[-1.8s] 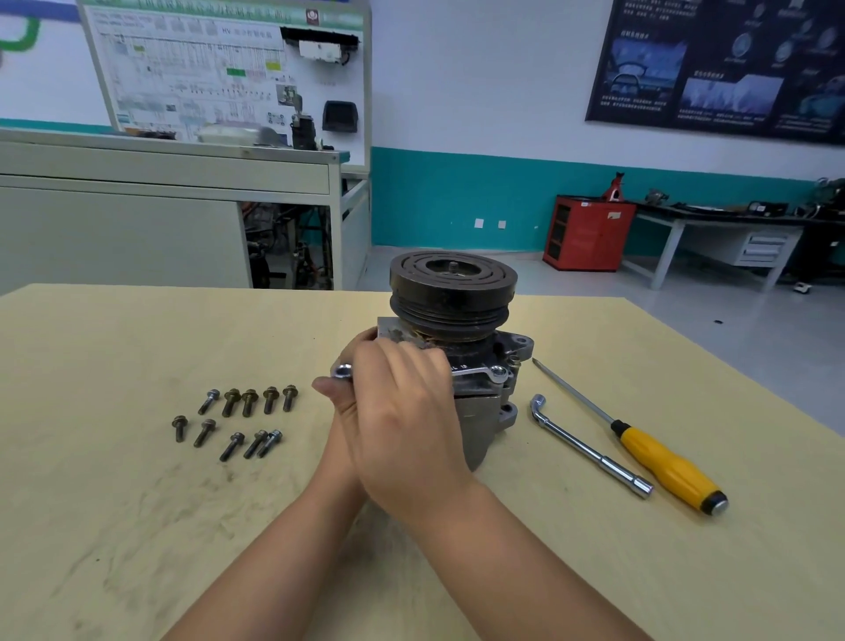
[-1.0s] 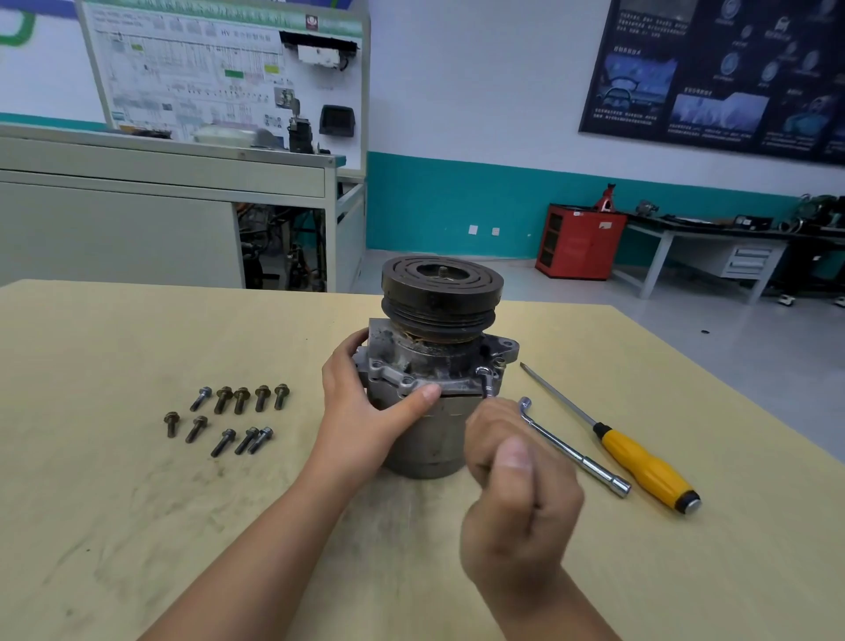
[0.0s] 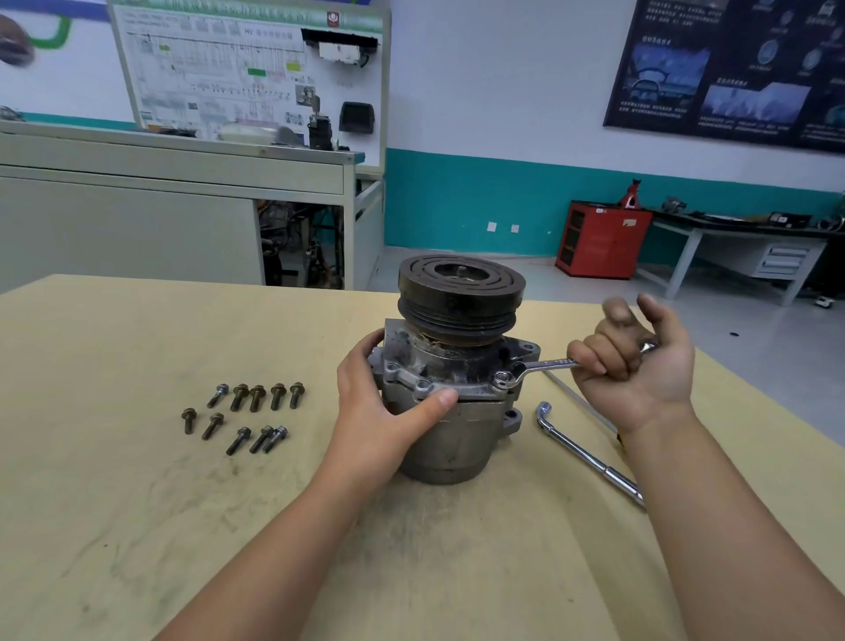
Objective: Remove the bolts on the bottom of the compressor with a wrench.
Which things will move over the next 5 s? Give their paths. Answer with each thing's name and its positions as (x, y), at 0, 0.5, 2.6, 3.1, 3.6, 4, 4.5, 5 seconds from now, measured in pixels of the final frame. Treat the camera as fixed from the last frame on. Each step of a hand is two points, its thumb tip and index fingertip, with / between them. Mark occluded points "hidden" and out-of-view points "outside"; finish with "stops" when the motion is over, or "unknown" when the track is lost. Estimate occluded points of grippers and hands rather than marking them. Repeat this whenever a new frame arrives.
silver double-ended ring wrench: (568, 363) (566, 334) (451, 364) (463, 378) (468, 442) (557, 426) (583, 366) (561, 338)
right hand: (630, 299)/(622, 322) (616, 270)/(611, 285) (299, 331)/(336, 324) (353, 371)/(362, 370) (473, 440)/(435, 421) (669, 481)/(568, 458) (676, 348)/(635, 355) (608, 309)/(588, 320)

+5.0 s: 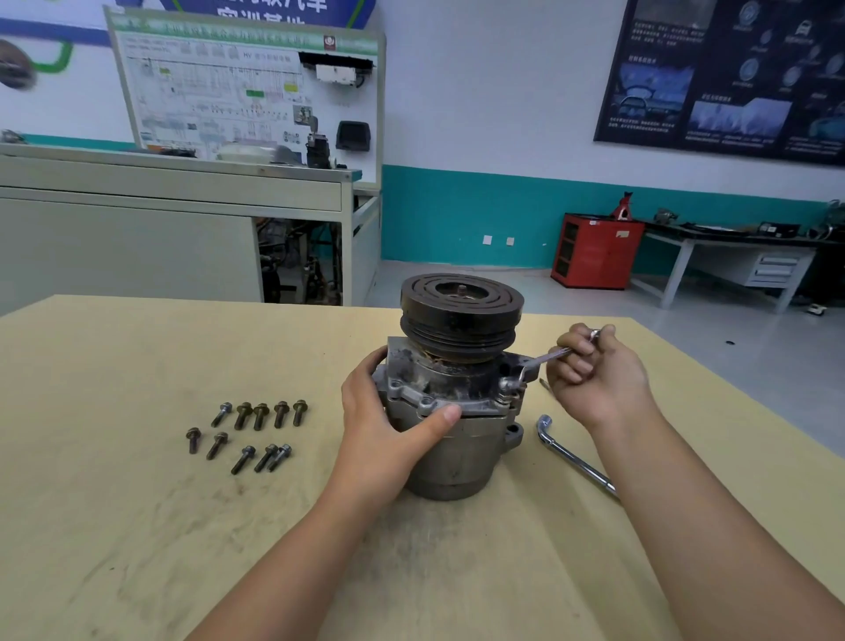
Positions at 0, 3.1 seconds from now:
silver double-ended ring wrench: (560, 353) (510, 445)
right hand: (605, 324)/(585, 335) (545, 495)/(500, 453)

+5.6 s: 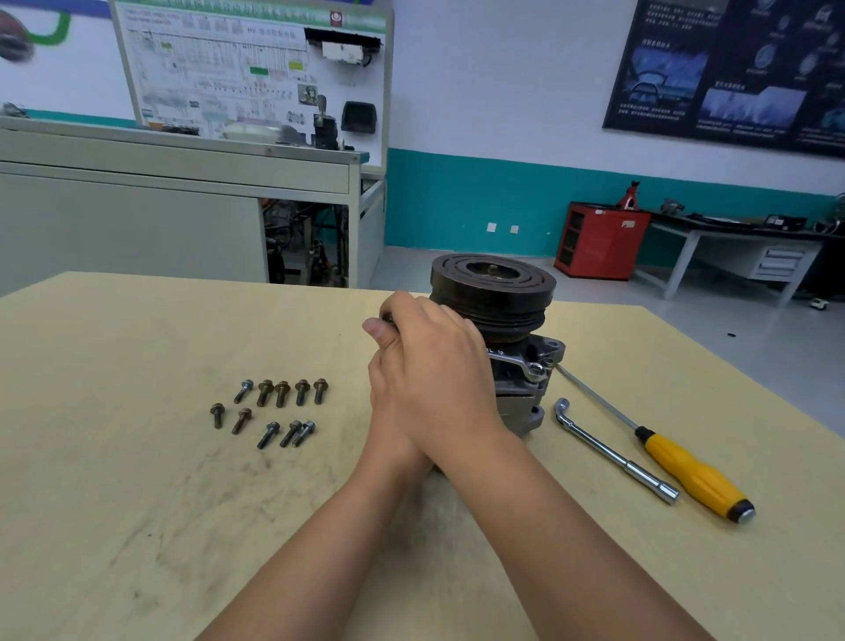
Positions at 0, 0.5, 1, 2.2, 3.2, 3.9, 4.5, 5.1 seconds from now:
silver double-ended ring wrench: (492, 355) (493, 353) (514, 353) (559, 332) (557, 290) (611, 355) (615, 350) (609, 354)
gray compressor with black pulley: hidden hidden (475, 332) (477, 359) stops
hex flange bolt: (535, 373) (539, 377) (555, 348) (527, 342) (537, 339) (539, 338) (533, 340) (533, 341)
right hand: (360, 311)/(380, 322) (362, 306)/(388, 316) (417, 354)/(420, 365) (608, 309)/(593, 302) (564, 276)/(561, 281) (580, 314)/(592, 335) (544, 325)/(542, 329) (548, 329)/(540, 329)

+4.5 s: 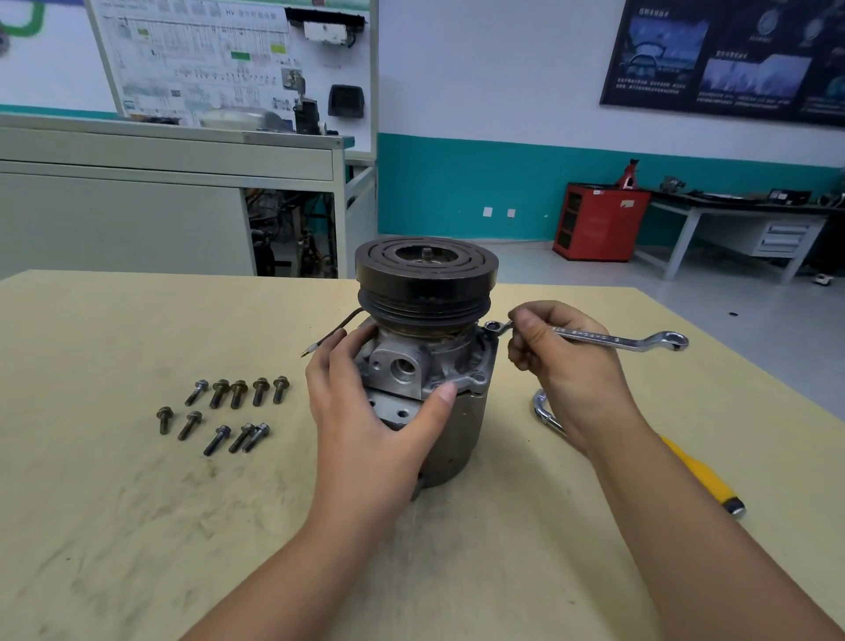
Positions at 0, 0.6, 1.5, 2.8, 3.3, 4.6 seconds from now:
silver double-ended ring wrench: (588, 337) (580, 342) (515, 304) (574, 341) (565, 347) (501, 288)
right hand: (510, 312)/(507, 317) (515, 316)/(503, 317) (508, 294)/(493, 301) (518, 308)/(523, 303) (515, 319)/(515, 316) (491, 283)/(487, 290)

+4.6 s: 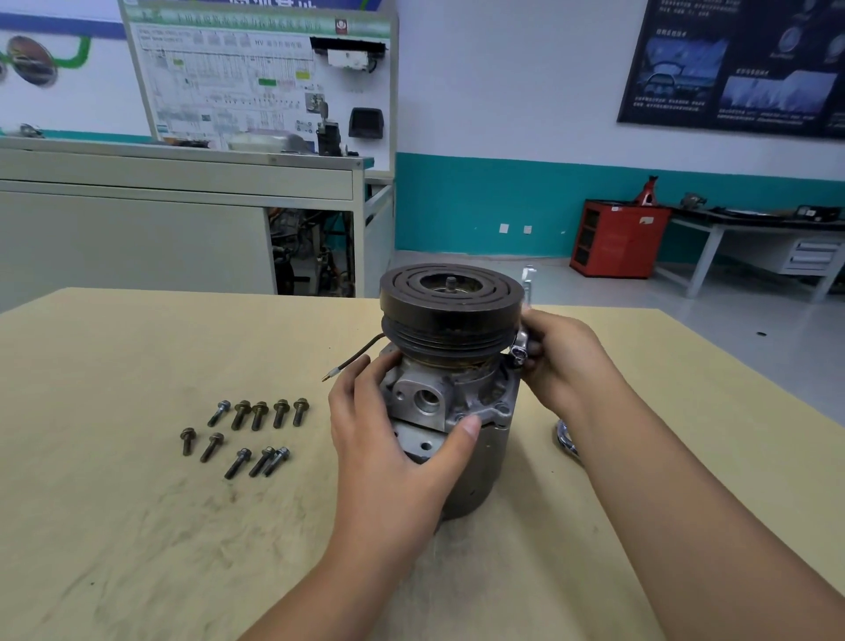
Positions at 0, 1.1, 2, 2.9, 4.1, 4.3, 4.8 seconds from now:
silver double-ended ring wrench: (524, 315) (588, 393) (541, 321) (599, 312) (602, 372) (607, 361) (530, 321)
right hand: (514, 308)/(510, 316) (533, 350)/(539, 360) (516, 287)/(518, 318) (559, 310)/(579, 308) (538, 335)/(530, 354) (561, 320)/(551, 342) (527, 290)/(506, 322)

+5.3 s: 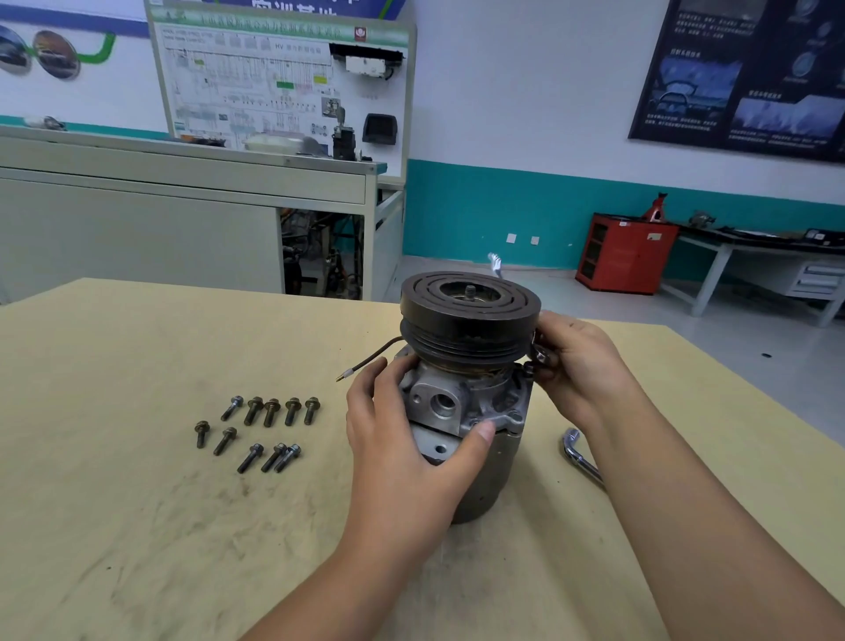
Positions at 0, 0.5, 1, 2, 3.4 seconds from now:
silver double-ended ring wrench: (533, 348) (615, 312) (596, 385) (539, 412) (531, 364)
right hand: (515, 313)/(510, 325) (602, 311)/(611, 299) (564, 376)/(555, 364) (524, 406)/(515, 380) (505, 338)/(497, 335)

